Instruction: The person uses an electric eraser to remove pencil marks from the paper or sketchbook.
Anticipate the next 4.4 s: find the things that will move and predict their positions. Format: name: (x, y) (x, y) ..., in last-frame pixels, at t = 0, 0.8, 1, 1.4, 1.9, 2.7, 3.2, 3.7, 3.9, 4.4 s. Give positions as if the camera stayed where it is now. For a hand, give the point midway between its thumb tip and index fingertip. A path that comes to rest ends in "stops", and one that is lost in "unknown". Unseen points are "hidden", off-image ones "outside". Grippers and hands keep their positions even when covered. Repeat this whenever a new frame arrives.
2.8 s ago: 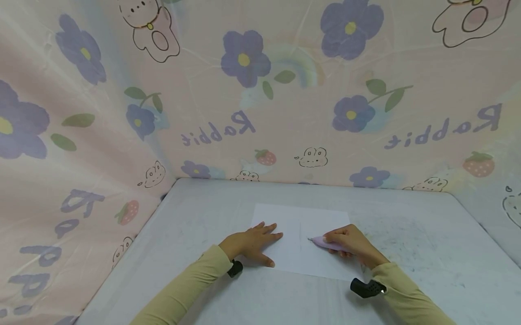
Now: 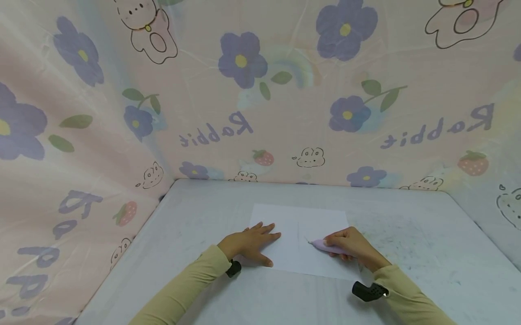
lilac electric eraser: (328, 246) (324, 240) (324, 240) (325, 239) (325, 236) stops
right hand: (327, 242) (322, 237) (323, 236) stops

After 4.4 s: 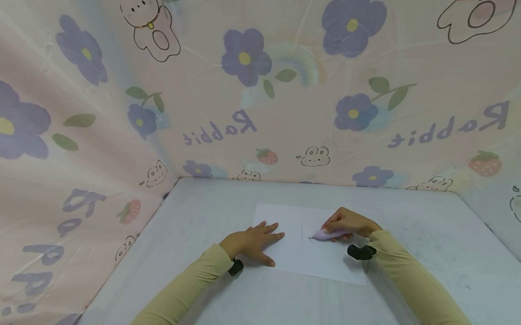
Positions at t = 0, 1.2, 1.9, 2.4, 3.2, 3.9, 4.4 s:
lilac electric eraser: (329, 235) (329, 235) (330, 237) (330, 236) (337, 230) (378, 236) (377, 245)
right hand: (329, 234) (327, 234) (330, 237) (329, 235) (338, 233) (379, 238) (381, 242)

